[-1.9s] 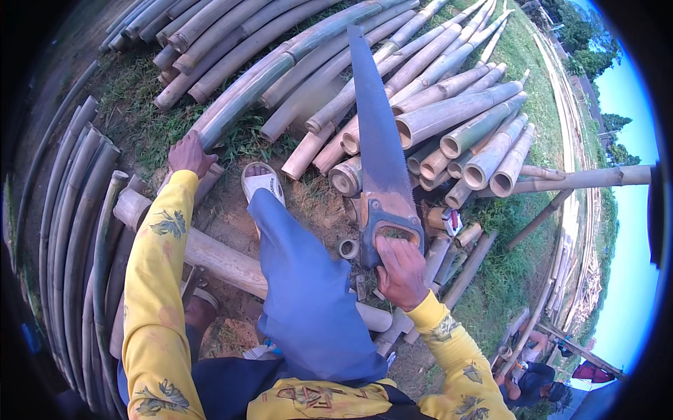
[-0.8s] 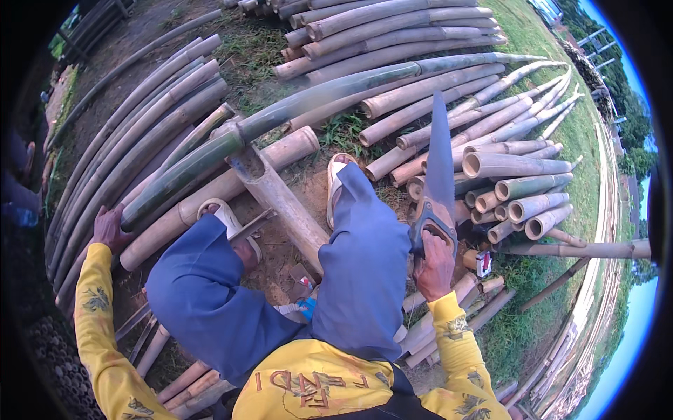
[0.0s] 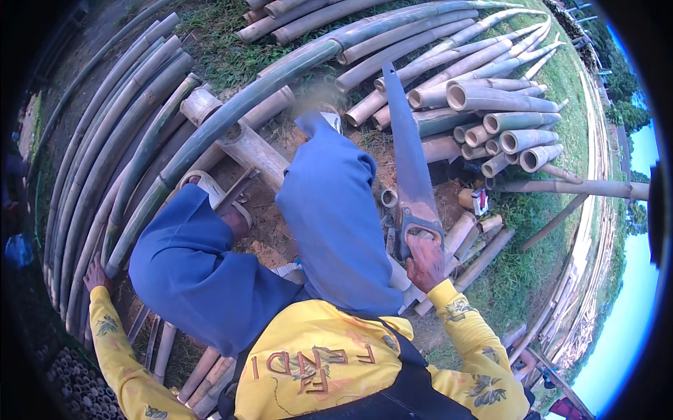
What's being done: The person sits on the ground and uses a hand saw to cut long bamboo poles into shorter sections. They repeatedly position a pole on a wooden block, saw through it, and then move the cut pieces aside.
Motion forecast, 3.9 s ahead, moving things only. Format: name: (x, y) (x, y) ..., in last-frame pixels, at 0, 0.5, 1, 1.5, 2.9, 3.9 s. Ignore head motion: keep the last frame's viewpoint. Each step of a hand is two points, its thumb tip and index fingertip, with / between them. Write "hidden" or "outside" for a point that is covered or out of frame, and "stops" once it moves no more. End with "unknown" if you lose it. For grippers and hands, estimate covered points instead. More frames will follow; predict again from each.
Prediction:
hand saw: (412, 168) (382, 191) hidden hidden hidden hidden
long green bamboo pole: (247, 100) (267, 103) stops
greenish bamboo section: (137, 163) (137, 163) (137, 163) (121, 207) (89, 169) (89, 165)
left hand: (106, 281)/(94, 253) (121, 205)/(117, 176) (149, 190)/(139, 180) (107, 223)/(113, 243) (73, 199)/(82, 196) (144, 172)/(140, 161)
right hand: (411, 261)/(409, 236) (385, 267)/(383, 249) (389, 245)/(388, 234) (423, 114)/(414, 108) (205, 52)/(186, 36) (195, 67)/(193, 53)

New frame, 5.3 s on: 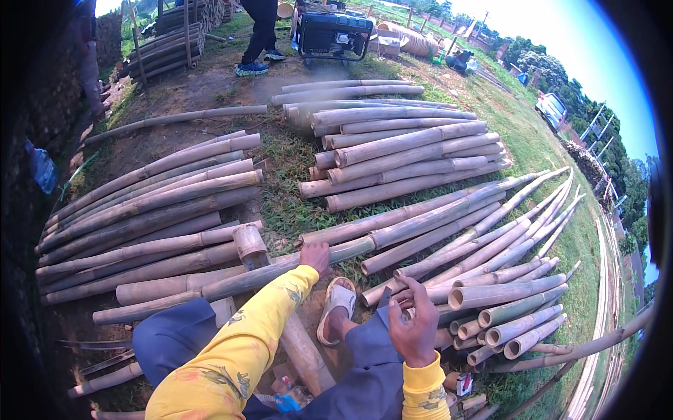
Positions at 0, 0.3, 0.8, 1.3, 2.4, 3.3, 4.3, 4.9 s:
long green bamboo pole: (336, 253) (334, 252) (311, 246) (265, 262) (272, 264) (234, 268) (223, 275) (223, 275)
left hand: (329, 270)/(322, 248) (324, 267)/(318, 252) (240, 283)/(241, 264) (120, 310)/(118, 287) (259, 284)/(249, 255) (244, 281)/(240, 268) (178, 340)/(179, 345) (149, 317)/(155, 318)
right hand: (392, 304)/(402, 277) (383, 305)/(393, 275) (359, 306)/(362, 275) (364, 297)/(366, 271) (361, 305)/(358, 278) (358, 309)/(347, 280) (272, 319)/(265, 306) (261, 299)/(257, 291)

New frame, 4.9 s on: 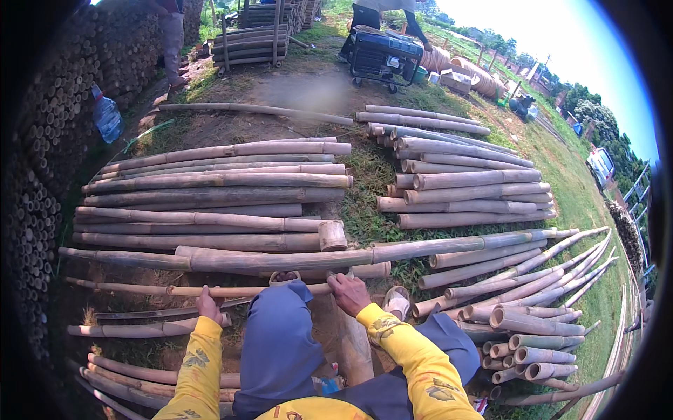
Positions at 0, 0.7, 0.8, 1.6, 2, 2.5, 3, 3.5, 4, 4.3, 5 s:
hand saw: hidden hidden hidden hidden hidden hidden hidden (400, 372) (417, 385) (430, 394) (472, 419)
long green bamboo pole: (321, 260) (321, 260) (321, 260) (321, 260) (321, 260) (321, 260) (328, 261) (346, 253) (340, 261) stops
split bamboo measuring stick: (195, 291) (156, 262) (157, 263) (170, 258) (215, 248) (235, 250) (240, 254) (305, 255) (235, 256) (228, 258) (226, 257)
left hand: (203, 284)/(207, 287) (213, 253)/(214, 255) (215, 252)/(216, 254) (221, 249)/(225, 250) (247, 250)/(243, 255) (305, 280)/(302, 256) (300, 274)/(295, 257) (291, 266)/(290, 248) (299, 274)/(294, 255) stops
right hand: (332, 290)/(332, 282) (335, 282)/(327, 263) (338, 277)/(330, 259) (350, 265)/(339, 248) (339, 256)/(335, 242) (334, 267)/(329, 254) (414, 280)/(408, 257) outside/(388, 416) (365, 407)/(373, 400) (378, 413)/(387, 406) outside

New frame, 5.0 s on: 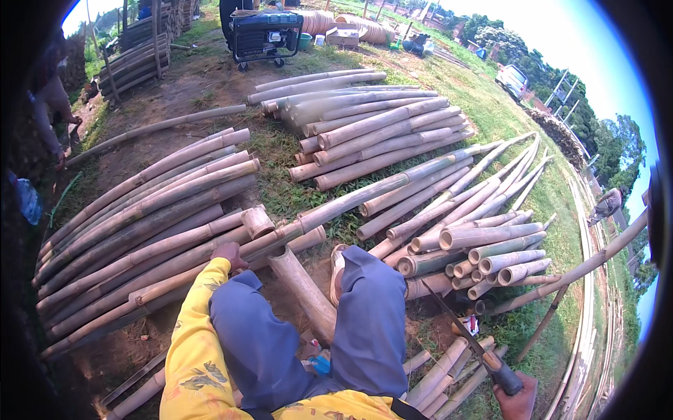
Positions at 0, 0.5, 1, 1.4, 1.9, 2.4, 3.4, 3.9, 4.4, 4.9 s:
hand saw: (468, 338) (459, 215) (303, 241) (297, 242) (293, 236) (293, 235) (289, 238) (290, 237) (297, 232) (297, 231)
long green bamboo pole: (279, 239) (283, 239) (267, 251) (266, 250) (267, 251) (269, 248) (260, 252) (266, 250) (268, 247) (271, 246)
split bamboo measuring stick: (173, 283) (173, 282) (188, 271) (198, 262) (197, 264) (197, 261) (185, 244) (194, 234) stops
left hand: (249, 268)/(238, 255) (251, 268)/(240, 254) (246, 271)/(234, 259) (246, 270)/(236, 256) (247, 269)/(235, 257) (248, 269)/(237, 255) (215, 238)/(210, 230) (242, 275)/(232, 258) (247, 271)/(238, 255) (249, 269)/(238, 254)
right hand: (497, 389)/(504, 379) (502, 323)/(509, 309) (326, 285)/(332, 286) (317, 290)/(323, 289) (315, 285)/(319, 284) (315, 284)/(320, 283) (314, 284)/(316, 280) (315, 285)/(316, 279) (320, 281)/(323, 279) (323, 282)/(326, 282)

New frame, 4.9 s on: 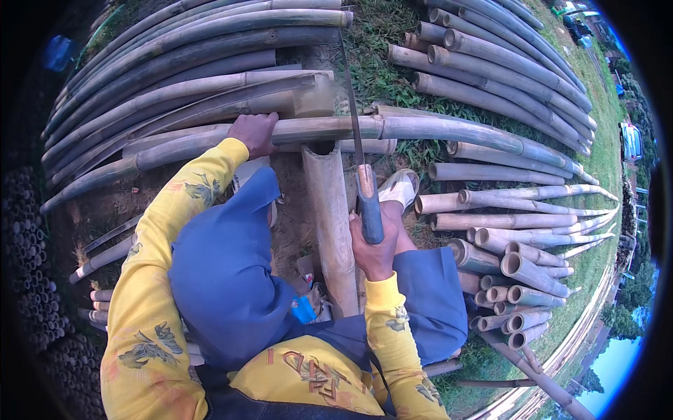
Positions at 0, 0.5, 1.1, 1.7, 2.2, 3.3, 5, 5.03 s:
hand saw: (357, 139) (357, 151) (363, 211) (361, 160) (358, 141) (365, 218) (368, 231) (368, 229)
long green bamboo pole: (316, 128) (316, 123) (311, 126) (314, 124) (316, 124) (300, 127) stops
right hand: (354, 222)/(359, 223) (354, 244)/(358, 242) (363, 297)/(366, 291) (358, 246)/(362, 246) (356, 227)/(360, 228) (371, 297)/(374, 298) (367, 293)/(373, 279) (370, 307)/(376, 293)

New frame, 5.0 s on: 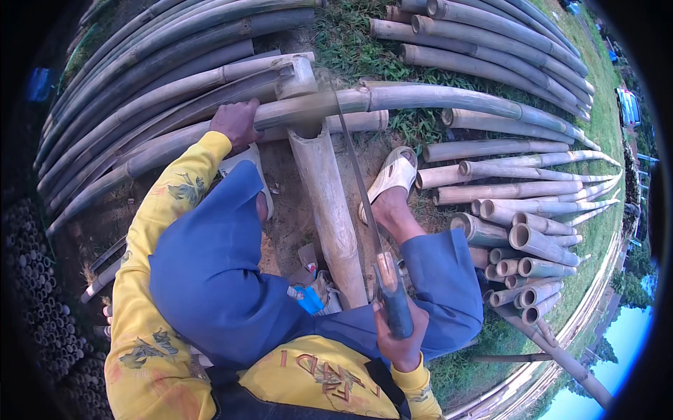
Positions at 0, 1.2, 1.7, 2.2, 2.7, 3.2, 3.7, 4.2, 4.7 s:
hand saw: (368, 212) (359, 156) (350, 159) (379, 228) (471, 166) (401, 199) stops
long green bamboo pole: (294, 109) (294, 105) (289, 108) (184, 139) (186, 168) (176, 179) (166, 179) (129, 138) (172, 28)
left hand: (259, 131)/(251, 111) (262, 131)/(254, 108) (264, 128)/(255, 104) (259, 132)/(252, 108) (266, 165)/(264, 137) (263, 156)/(256, 139) (125, 194)/(142, 196) (111, 133)/(120, 134) (150, 68)/(136, 66)
right hand: (377, 293)/(382, 278) (354, 208)/(357, 205) (355, 219)/(360, 222) (385, 327)/(391, 322) (431, 189)/(442, 179) (344, 166)/(345, 116) (354, 155)/(348, 123) (393, 152)/(400, 118) (374, 20)/outside

